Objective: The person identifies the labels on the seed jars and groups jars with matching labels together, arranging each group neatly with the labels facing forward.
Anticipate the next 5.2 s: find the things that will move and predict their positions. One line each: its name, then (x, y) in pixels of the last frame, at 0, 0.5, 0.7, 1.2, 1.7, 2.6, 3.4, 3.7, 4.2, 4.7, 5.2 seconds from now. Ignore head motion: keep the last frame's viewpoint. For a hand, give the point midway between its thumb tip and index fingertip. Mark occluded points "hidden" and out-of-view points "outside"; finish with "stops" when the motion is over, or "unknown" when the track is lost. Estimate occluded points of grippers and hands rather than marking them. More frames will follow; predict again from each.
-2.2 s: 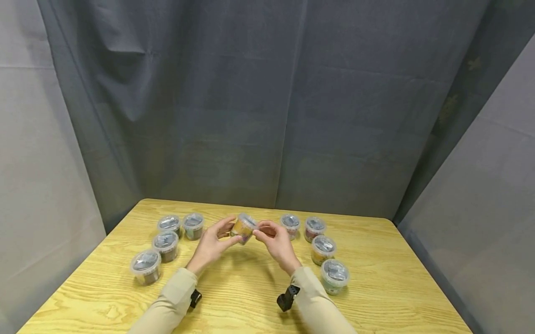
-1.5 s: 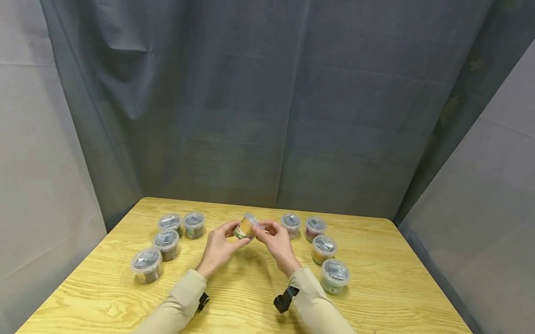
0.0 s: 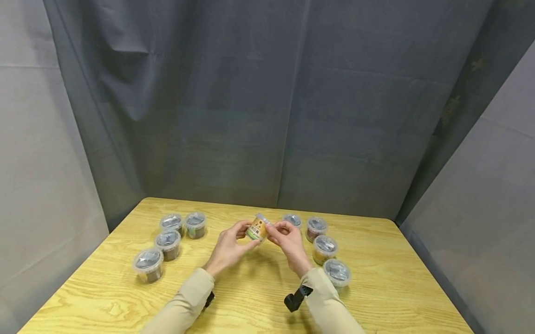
seed jar with orange label: (258, 228) (262, 229) (265, 230) (273, 240) (280, 247) (292, 247) stops
left hand: (264, 230) (269, 231) (271, 232) (279, 226) (285, 241) (297, 248) (299, 249) (299, 248) (299, 249) (291, 242) (263, 234)
right hand: (277, 226) (280, 225) (282, 225) (288, 234) (293, 242) (304, 248) (305, 250) (305, 250) (305, 250) (296, 243) (272, 238)

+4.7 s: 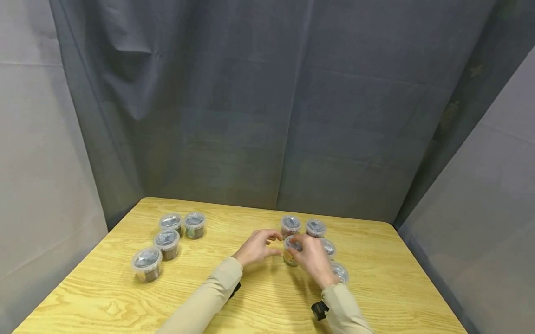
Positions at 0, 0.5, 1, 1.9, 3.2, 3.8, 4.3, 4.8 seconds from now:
seed jar with teal label: (195, 225) (195, 225) (195, 225) (196, 224) (208, 230) (227, 237) (237, 235) (245, 230)
left hand: (290, 244) (262, 235) (232, 228) (206, 222) (217, 231) (232, 237) (244, 231) (253, 224)
right hand: (294, 244) (271, 239) (247, 234) (221, 226) (226, 229) (239, 233) (252, 232) (262, 227)

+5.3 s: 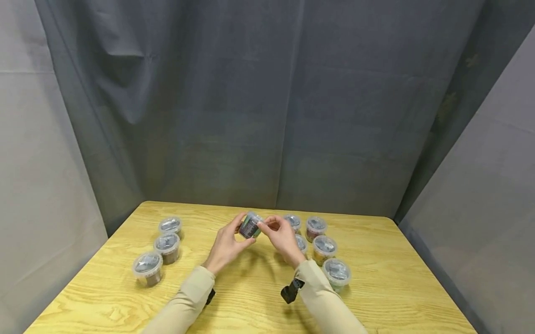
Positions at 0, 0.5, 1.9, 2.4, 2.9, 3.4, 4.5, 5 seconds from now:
seed jar with teal label: (250, 225) (253, 229) (254, 236) (256, 237) (256, 237) (260, 238) (286, 259) (296, 269)
left hand: (260, 224) (262, 227) (266, 234) (266, 235) (268, 234) (270, 233) (289, 258) (299, 268)
right hand: (269, 223) (271, 226) (272, 236) (272, 238) (273, 237) (276, 239) (303, 261) (314, 271)

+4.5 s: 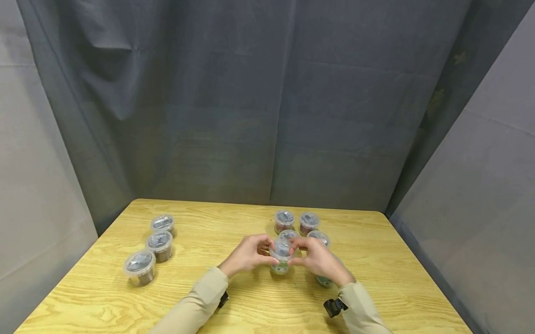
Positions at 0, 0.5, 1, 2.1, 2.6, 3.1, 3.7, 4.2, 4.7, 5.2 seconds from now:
seed jar with teal label: (281, 255) (291, 265) (296, 270) stops
left hand: (284, 254) (293, 264) (297, 270) (298, 266) (285, 254) (257, 244) (221, 242) (195, 242) (165, 251) (157, 265)
right hand: (297, 257) (308, 267) (312, 272) (307, 265) (289, 255) (269, 251) (242, 256) (219, 262) (194, 265) (171, 266)

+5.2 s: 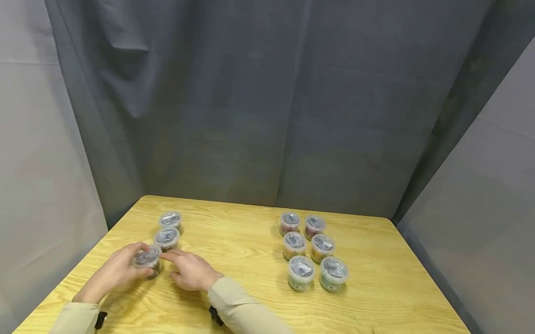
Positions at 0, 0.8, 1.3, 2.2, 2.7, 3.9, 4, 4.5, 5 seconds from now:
seed jar with orange label: (149, 261) (171, 259) (194, 247) (226, 240) (238, 234) (249, 233) (249, 234) (251, 234) (254, 232)
left hand: (164, 260) (184, 251) (205, 243) (235, 230) (243, 230) (257, 230) stops
right hand: (177, 261) (191, 250) (211, 243) (242, 237) (255, 230) (263, 227) (263, 227) (267, 228) (272, 230)

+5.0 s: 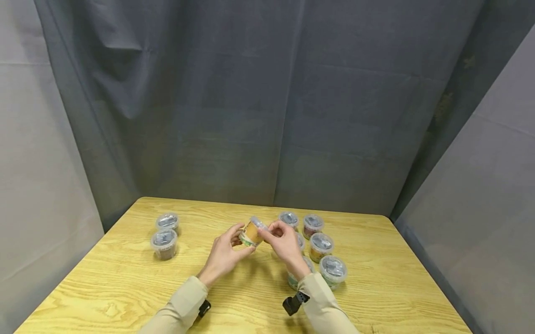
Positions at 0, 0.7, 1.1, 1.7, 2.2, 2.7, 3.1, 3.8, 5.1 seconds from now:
seed jar with orange label: (252, 233) (255, 232) (258, 231) (261, 233) (267, 241) (265, 241) (266, 244) (266, 244) (258, 243)
left hand: (258, 233) (262, 235) (264, 233) (268, 230) (271, 237) (270, 242) (272, 245) (272, 244) (251, 233)
right hand: (271, 230) (273, 229) (276, 228) (279, 231) (280, 239) (282, 238) (287, 239) (288, 240) (256, 235)

